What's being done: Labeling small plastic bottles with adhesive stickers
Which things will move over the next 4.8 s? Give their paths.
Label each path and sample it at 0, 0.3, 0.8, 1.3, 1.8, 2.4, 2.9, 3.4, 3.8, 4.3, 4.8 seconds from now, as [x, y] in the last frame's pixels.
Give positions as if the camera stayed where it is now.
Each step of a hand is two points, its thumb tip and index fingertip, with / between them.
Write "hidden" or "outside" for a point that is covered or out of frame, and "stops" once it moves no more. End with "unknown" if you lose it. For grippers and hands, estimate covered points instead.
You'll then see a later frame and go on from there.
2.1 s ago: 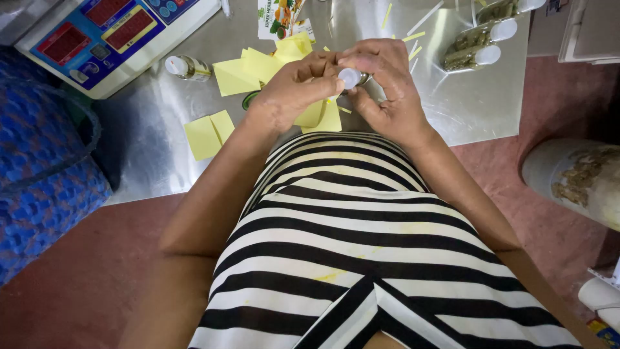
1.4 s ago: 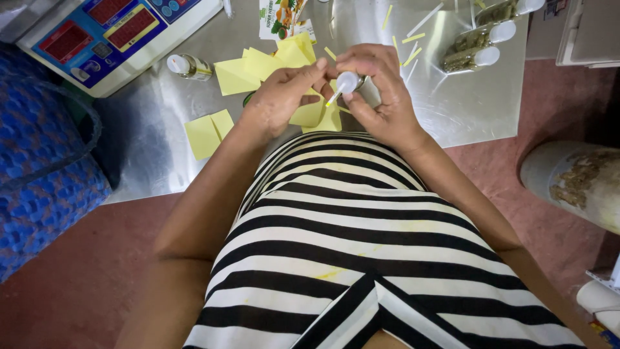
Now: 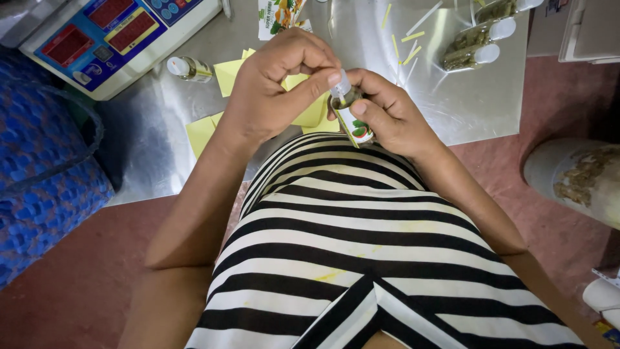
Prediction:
small labeled bottle with white cap: [352, 112] [352, 114] [351, 115] [352, 116] [354, 114] [354, 105] [364, 102] [380, 37] [361, 6] outside outside
left hand: [339, 75]/[326, 81] [339, 76]/[333, 75] [341, 80]/[333, 77] [340, 84]/[332, 78] [342, 81]/[341, 72] [329, 100]/[345, 87] [333, 94]/[352, 76] [313, 107]/[320, 102] [323, 127]/[325, 124] [330, 137]/[332, 131] [307, 134]/[310, 130]
right hand: [354, 104]/[330, 91] [355, 102]/[331, 92] [351, 102]/[331, 94] [349, 103]/[333, 92] [354, 104]/[335, 92] [350, 107]/[342, 78] [375, 100]/[350, 65] [374, 51]/[386, 22] [360, 18]/outside [356, 48]/[362, 27] [362, 64]/[365, 46]

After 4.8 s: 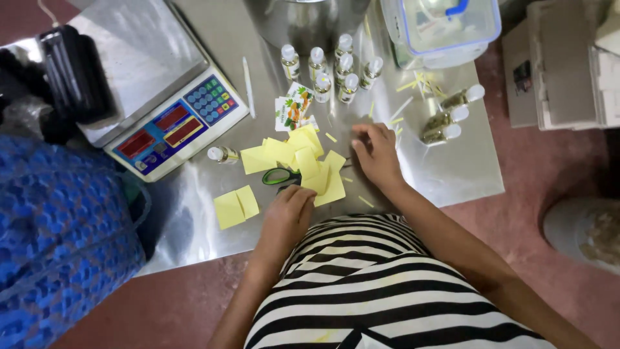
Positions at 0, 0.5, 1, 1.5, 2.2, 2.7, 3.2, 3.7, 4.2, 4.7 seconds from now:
stack of yellow backing papers: [235, 207] [235, 207] [235, 207] [235, 207] [227, 209] [227, 215] [227, 215] [213, 217] [217, 217] [224, 213]
small bunch of yellow backing papers: [264, 156] [264, 156] [264, 156] [264, 156] [261, 143] [246, 180] [267, 180] [256, 201] [251, 216] [247, 223]
thin paper strip: hidden hidden [374, 175] hidden hidden [387, 172] stops
left hand: [313, 199]/[315, 196] [304, 182]/[304, 174] [263, 174]/[262, 171] [219, 207]/[218, 197] [220, 210]/[207, 191] [230, 186]/[226, 182] [222, 209]/[218, 206] [212, 224]/[208, 216] [235, 227]/[211, 217] [247, 225]/[211, 208]
right hand: [354, 143]/[355, 131] [403, 182]/[400, 176] [368, 176]/[366, 164] [282, 155]/[278, 139] [271, 145]/[275, 133] [259, 178]/[269, 178] [267, 175]/[270, 172] [255, 196]/[257, 196] [247, 211]/[249, 209] [240, 222]/[242, 222]

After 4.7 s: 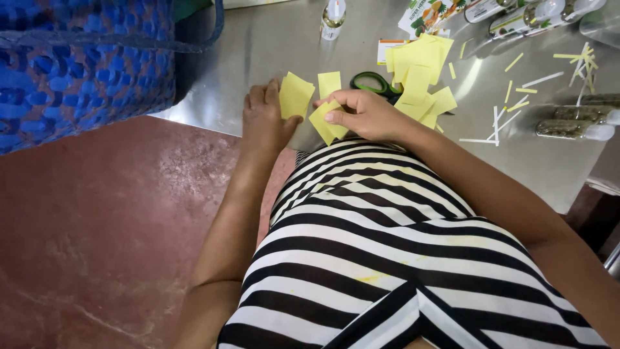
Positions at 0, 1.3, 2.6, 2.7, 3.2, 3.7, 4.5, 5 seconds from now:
stack of yellow backing papers: [295, 96] [281, 83] [321, 96] [325, 96] [319, 94] [311, 88] [308, 90] [313, 82]
small bunch of yellow backing papers: [328, 120] [329, 99] [345, 95] [345, 97] [340, 82] hidden hidden hidden
narrow yellow backing paper: [329, 83] [329, 83] [329, 83] [329, 83] [329, 83] [329, 83] [325, 65] hidden
left hand: [301, 123]/[275, 82] [283, 97]/[278, 85] [320, 91]/[323, 82] [329, 95]/[329, 85] [321, 96]/[321, 83] [317, 92]/[319, 81] [304, 82]/[304, 83] [309, 79]/[306, 77]
right hand: [323, 114]/[321, 116] [345, 100]/[341, 99] [348, 91]/[353, 87] [347, 92]/[354, 89] [347, 88]/[333, 87] [328, 109]/[321, 104] [327, 83]/[334, 88] [422, 46]/[432, 34]

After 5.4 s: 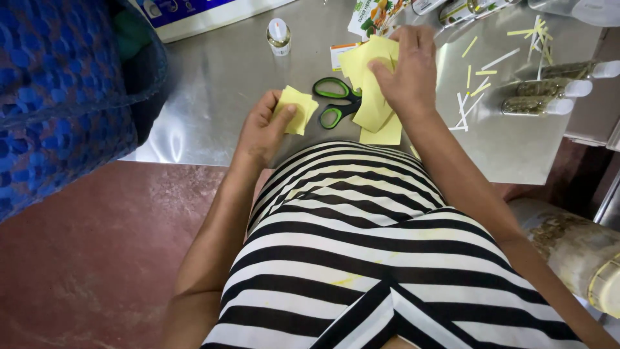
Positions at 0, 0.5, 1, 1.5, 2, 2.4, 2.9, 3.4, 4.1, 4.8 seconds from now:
stack of yellow backing papers: [296, 110] [319, 80] [343, 82] [341, 91] [341, 103] [326, 101] [294, 95] [337, 118] [344, 127] [331, 122]
large bunch of yellow backing papers: [368, 60] [391, 45] [361, 78] hidden hidden hidden hidden hidden hidden hidden
left hand: [293, 106]/[294, 104] [318, 78]/[318, 68] [331, 73]/[329, 68] [332, 84]/[334, 82] [333, 95]/[341, 84] [317, 95]/[323, 87] [284, 88]/[289, 76] [328, 107]/[329, 106] [336, 112]/[342, 114] [319, 95]/[328, 92]
right hand: [374, 64]/[393, 41] [398, 36]/[408, 24] [377, 60]/[361, 60] [344, 89]/[344, 53] [366, 82]/[346, 56] [353, 94]/[352, 78] [387, 75]/[368, 71] [367, 82]/[349, 72] [361, 92]/[342, 86] [350, 112]/[341, 95]

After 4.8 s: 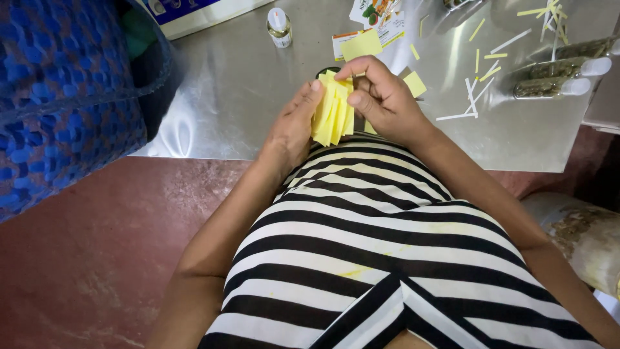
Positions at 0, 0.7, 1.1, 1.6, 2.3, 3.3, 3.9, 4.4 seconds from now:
stack of yellow backing papers: [332, 109] [318, 110] [316, 99] [339, 101] [332, 81] [350, 82] [313, 84] [310, 83]
curled yellow backing paper: hidden [376, 88] [374, 86] [383, 82] [332, 89] hidden hidden hidden
yellow backing paper: hidden hidden hidden [378, 108] [380, 104] [372, 73] hidden hidden
yellow backing paper: [361, 45] [361, 45] [361, 45] [361, 45] [361, 45] [361, 45] [350, 50] [365, 37]
left hand: [319, 83]/[330, 81] [312, 106]/[317, 89] [309, 94]/[313, 85] [331, 96]/[333, 89] [336, 77]/[335, 60] [346, 80]/[350, 61] [309, 81]/[311, 71] [307, 81]/[305, 69]
right hand: [348, 95]/[340, 80] [388, 64]/[392, 36] [370, 112]/[389, 71] [383, 84]/[400, 89] [384, 109]/[386, 94] [363, 88]/[362, 76] [359, 55]/[355, 36] [372, 38]/[366, 36]

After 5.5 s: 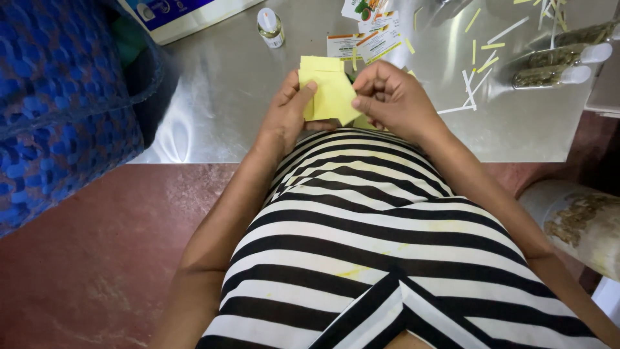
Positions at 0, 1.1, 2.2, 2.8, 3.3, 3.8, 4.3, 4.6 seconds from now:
stack of yellow backing papers: [322, 89] [333, 85] [313, 98] [308, 94] [318, 93] [334, 101] [270, 93] [258, 92]
square yellow backing paper: [377, 115] [377, 115] [377, 115] [376, 117] [359, 105] [339, 101] hidden hidden
left hand: [315, 83]/[318, 75] [332, 81]/[331, 76] [300, 84]/[308, 87] [304, 89]/[301, 80] [313, 82]/[316, 87] [330, 97]/[335, 83] [265, 100]/[252, 68] [331, 88]/[331, 74]
right hand: [352, 101]/[358, 90] [376, 80]/[379, 78] [377, 128]/[378, 107] [375, 120]/[370, 103] [363, 90]/[375, 88] [345, 112]/[353, 94] [398, 98]/[401, 93] [408, 105]/[409, 111]

